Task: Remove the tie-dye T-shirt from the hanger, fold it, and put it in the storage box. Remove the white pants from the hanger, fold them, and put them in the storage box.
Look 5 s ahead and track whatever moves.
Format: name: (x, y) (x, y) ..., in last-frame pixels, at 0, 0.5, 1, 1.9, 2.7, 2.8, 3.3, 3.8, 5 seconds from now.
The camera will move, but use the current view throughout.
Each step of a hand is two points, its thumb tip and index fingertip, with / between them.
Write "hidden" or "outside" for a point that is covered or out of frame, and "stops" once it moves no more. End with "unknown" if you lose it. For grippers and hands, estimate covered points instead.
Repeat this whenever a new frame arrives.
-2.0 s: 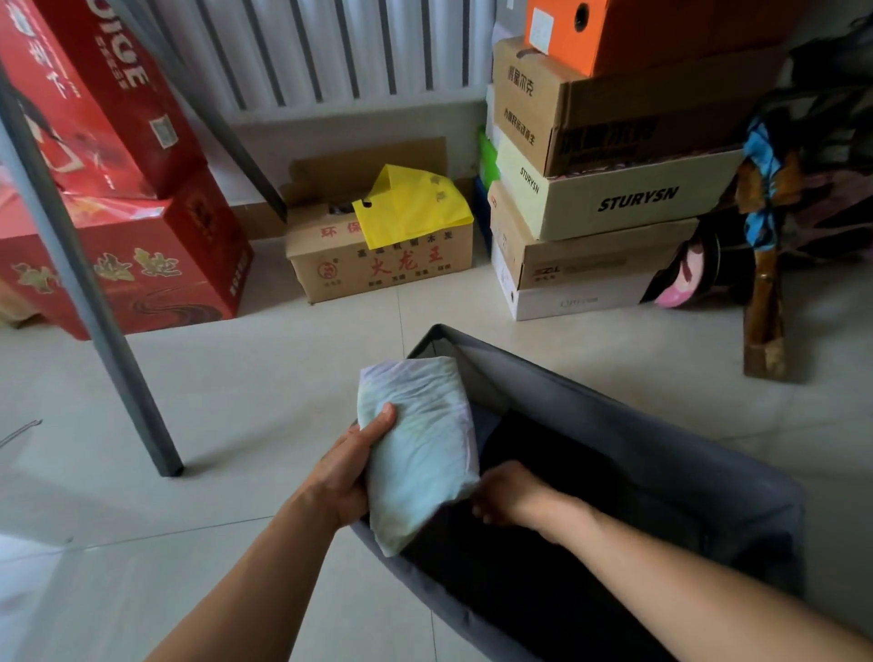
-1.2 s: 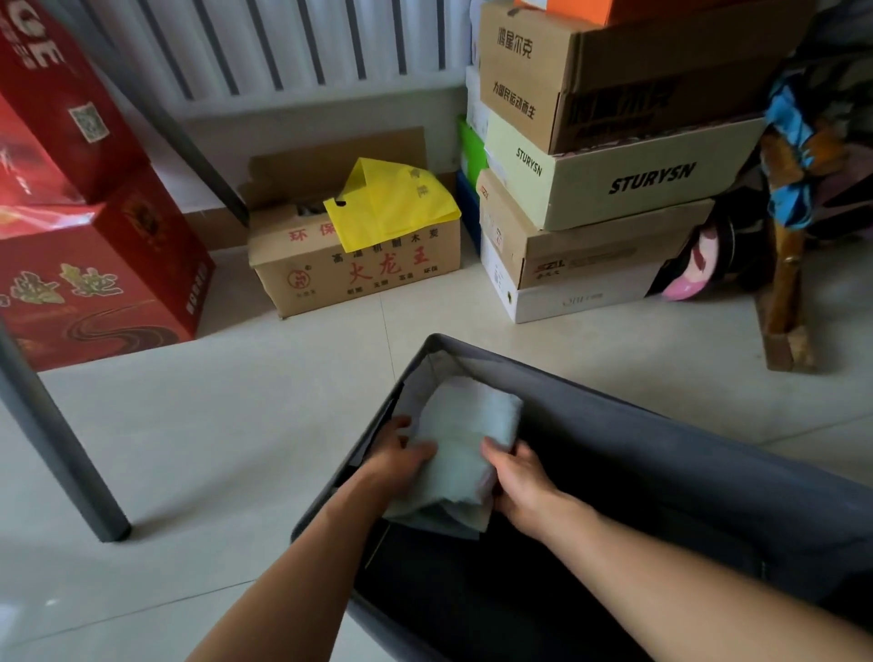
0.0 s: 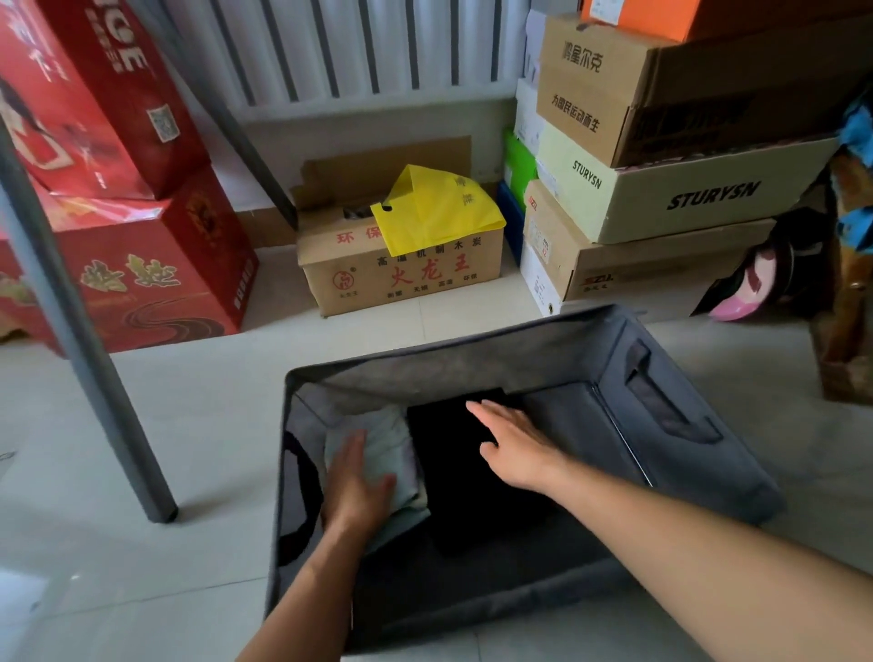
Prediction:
folded tie-dye T-shirt: (379, 464) (345, 470) (345, 470) (345, 470) hidden hidden hidden hidden hidden
left hand: (389, 473)/(357, 429) (440, 467)/(420, 430) (458, 357)/(434, 343) unknown
right hand: (488, 442)/(468, 398) (483, 441)/(477, 413) (505, 364)/(484, 354) unknown

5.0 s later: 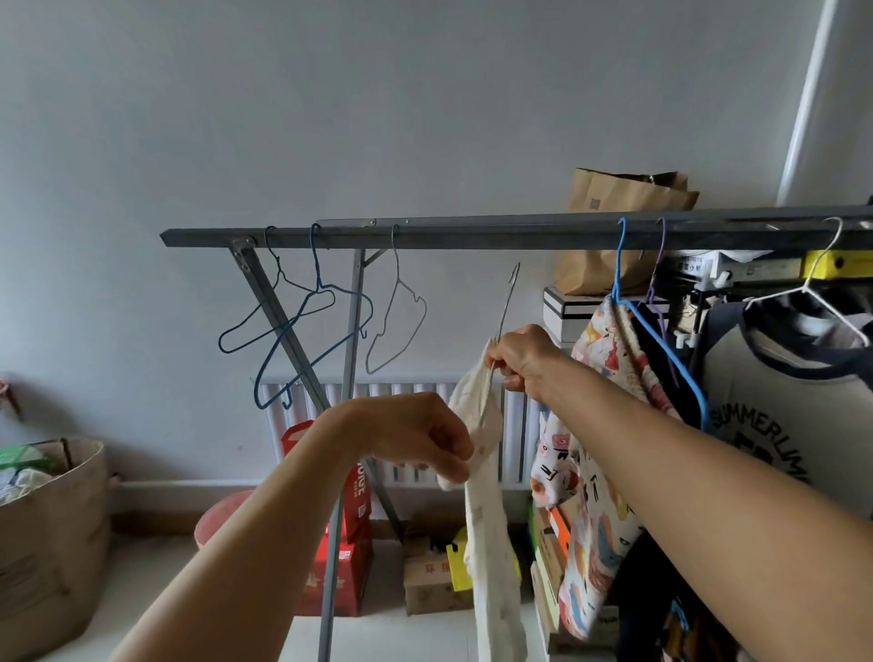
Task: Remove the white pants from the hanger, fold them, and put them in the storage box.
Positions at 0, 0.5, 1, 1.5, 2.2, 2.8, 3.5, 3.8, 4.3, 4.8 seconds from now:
white patterned pants: (488, 512) (415, 520) (386, 520) (396, 483) (402, 472) (407, 469) (418, 450) (419, 445) (438, 482) (442, 505)
white wire hanger: (498, 348) (489, 367) (478, 302) (461, 310) (461, 258) stops
left hand: (464, 473)/(463, 472) (429, 413)/(424, 418) (406, 418)/(405, 430) (407, 366)/(409, 372) (372, 299)/(396, 305) (395, 353)/(393, 380) (382, 287)/(377, 303) (420, 285)/(378, 294) (419, 301)/(381, 327) (402, 278)/(419, 305)
right hand: (505, 363)/(495, 362) (478, 336)/(473, 342) (485, 273)/(477, 272) (469, 299)/(461, 299) (383, 350)/(392, 320) (420, 311)/(418, 317) (452, 289)/(489, 303) (453, 286)/(488, 295) (454, 309)/(465, 294) (396, 329)/(421, 306)

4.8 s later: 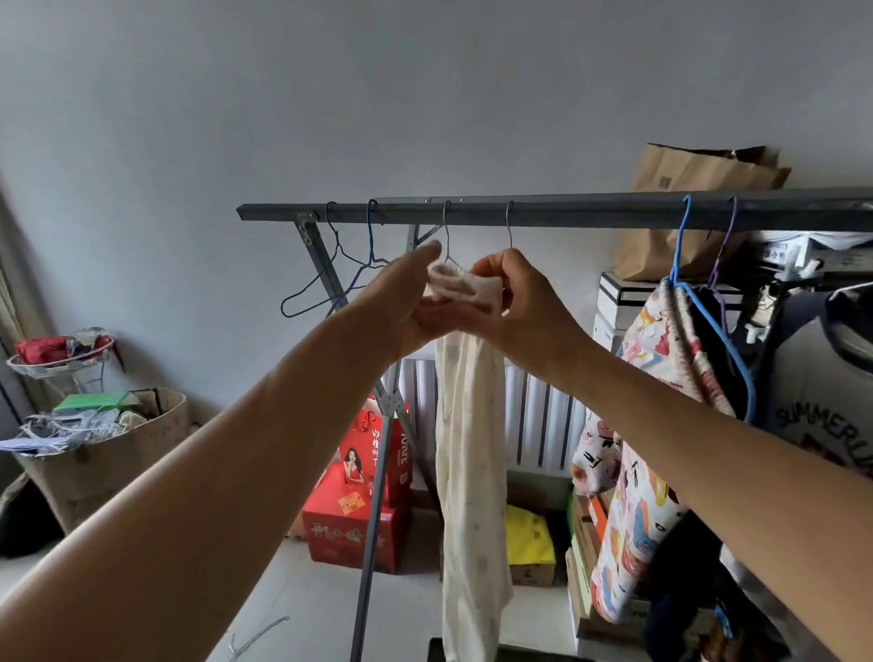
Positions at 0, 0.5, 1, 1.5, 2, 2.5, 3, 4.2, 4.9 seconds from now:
white patterned pants: (472, 457) (478, 403) (525, 405) (551, 427) (573, 421) (562, 382) (521, 396) (484, 488) (501, 443)
left hand: (449, 249)/(464, 276) (423, 354)/(428, 384) (484, 395)/(516, 431) (540, 417)/(568, 440) (554, 434)/(594, 499) (493, 396)/(499, 403) (429, 365)/(456, 387) (436, 360)/(478, 363) (433, 333)/(435, 310)
right hand: (440, 296)/(466, 277) (491, 232)/(499, 199) (530, 213)/(539, 182) (541, 251)/(552, 223) (567, 238)/(583, 211) (633, 197)/(655, 160) (628, 168)/(642, 137) (547, 333)/(506, 392) (545, 350)/(545, 325)

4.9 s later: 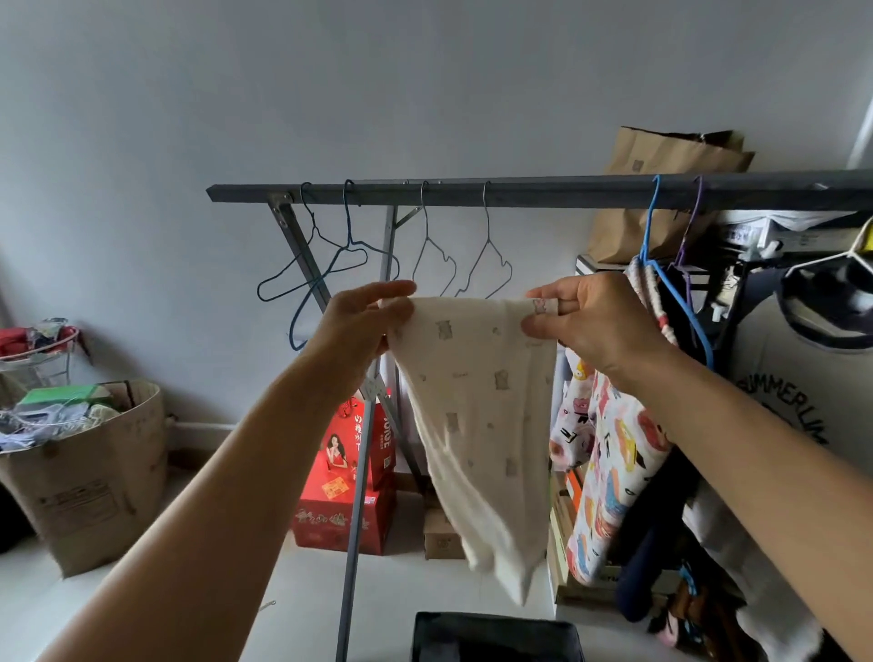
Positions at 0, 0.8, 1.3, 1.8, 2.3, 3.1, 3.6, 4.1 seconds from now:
white patterned pants: (480, 416) (477, 415) (493, 418) (481, 454) (515, 494) (464, 494) (460, 484) (459, 516)
left hand: (412, 312)/(414, 289) (390, 273)/(423, 306) (459, 377)/(467, 372) (456, 379)/(466, 387) (491, 441)/(478, 403) (439, 425)/(445, 435) (427, 468)/(426, 472) (447, 497)/(431, 490)
right hand: (521, 326)/(521, 302) (538, 266)/(507, 290) (555, 290)/(526, 309) (515, 408)/(515, 400) (550, 449)/(546, 411) (485, 425)/(491, 426) (475, 455)/(453, 460) (472, 489)/(452, 496)

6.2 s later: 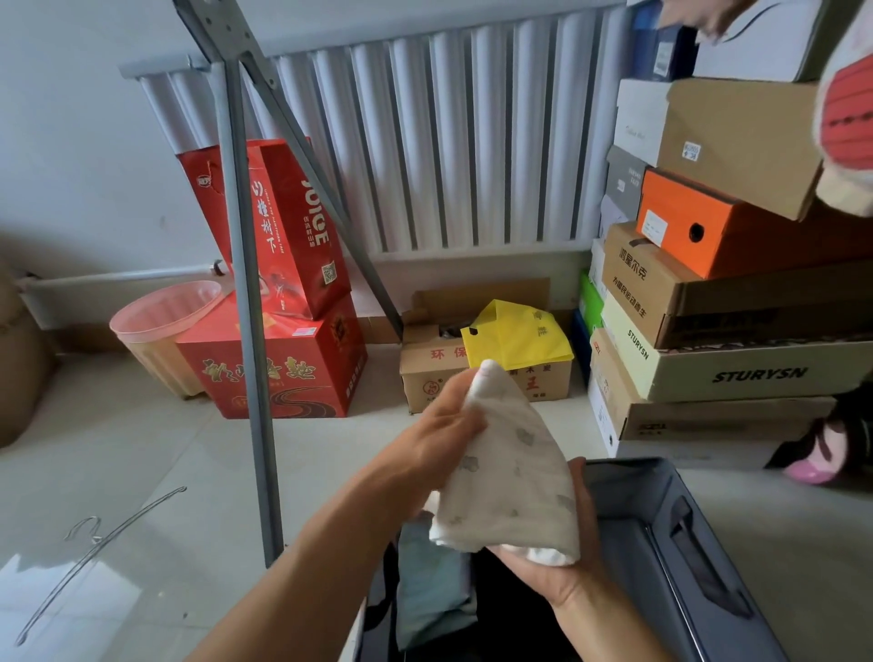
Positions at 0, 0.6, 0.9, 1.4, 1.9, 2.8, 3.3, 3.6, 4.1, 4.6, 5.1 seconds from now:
white patterned pants: (507, 471) (488, 503) (501, 558) (507, 541) (538, 591) (437, 552) (446, 564) (440, 559) (432, 566) (419, 548) (419, 548)
left hand: (481, 414)/(495, 368) (439, 436)/(397, 417) (504, 481)/(496, 468) (473, 489)/(468, 484) (507, 580)/(495, 548) (421, 582)/(397, 561) (422, 529)/(418, 532) (413, 528)/(396, 533) (441, 580)/(435, 543) (438, 530)/(440, 520) (372, 424)/(395, 422)
right hand: (601, 490)/(506, 487) (514, 460)/(471, 475) (497, 490)/(473, 515) (545, 444)/(489, 500) (556, 572)/(556, 574) (455, 522)/(443, 516) (430, 527)/(414, 529) (443, 507)/(426, 525) (446, 550)/(456, 511) (454, 510)/(450, 510) (402, 402)/(384, 417)

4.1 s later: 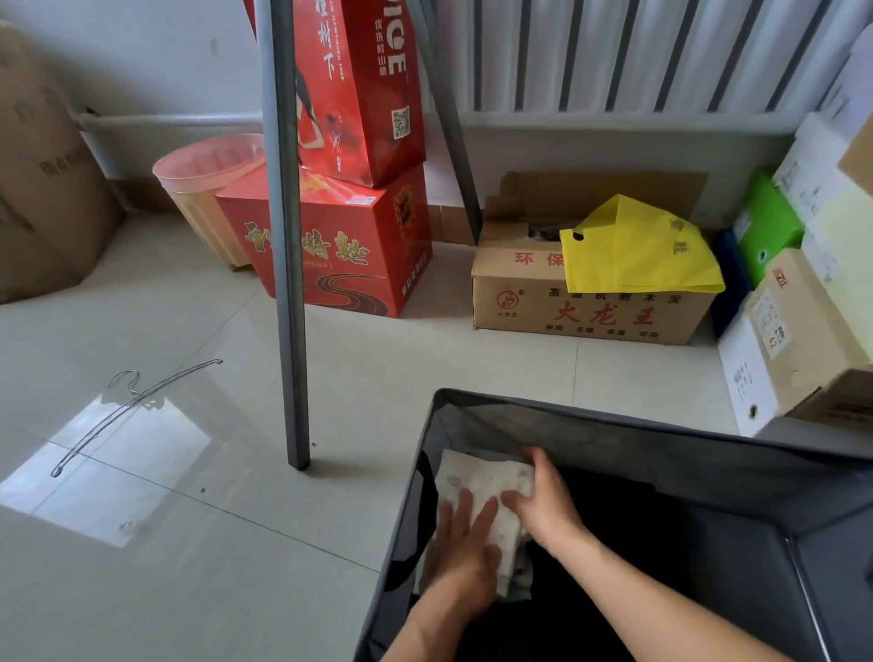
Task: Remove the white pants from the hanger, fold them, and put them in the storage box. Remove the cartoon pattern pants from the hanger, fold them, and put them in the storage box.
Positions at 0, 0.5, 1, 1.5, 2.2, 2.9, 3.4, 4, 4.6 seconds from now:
left hand: (490, 538)/(488, 489) (506, 490)/(509, 473) (472, 262)/(525, 285) unknown
right hand: (501, 500)/(519, 456) (532, 465)/(526, 463) (589, 203)/(509, 251) unknown

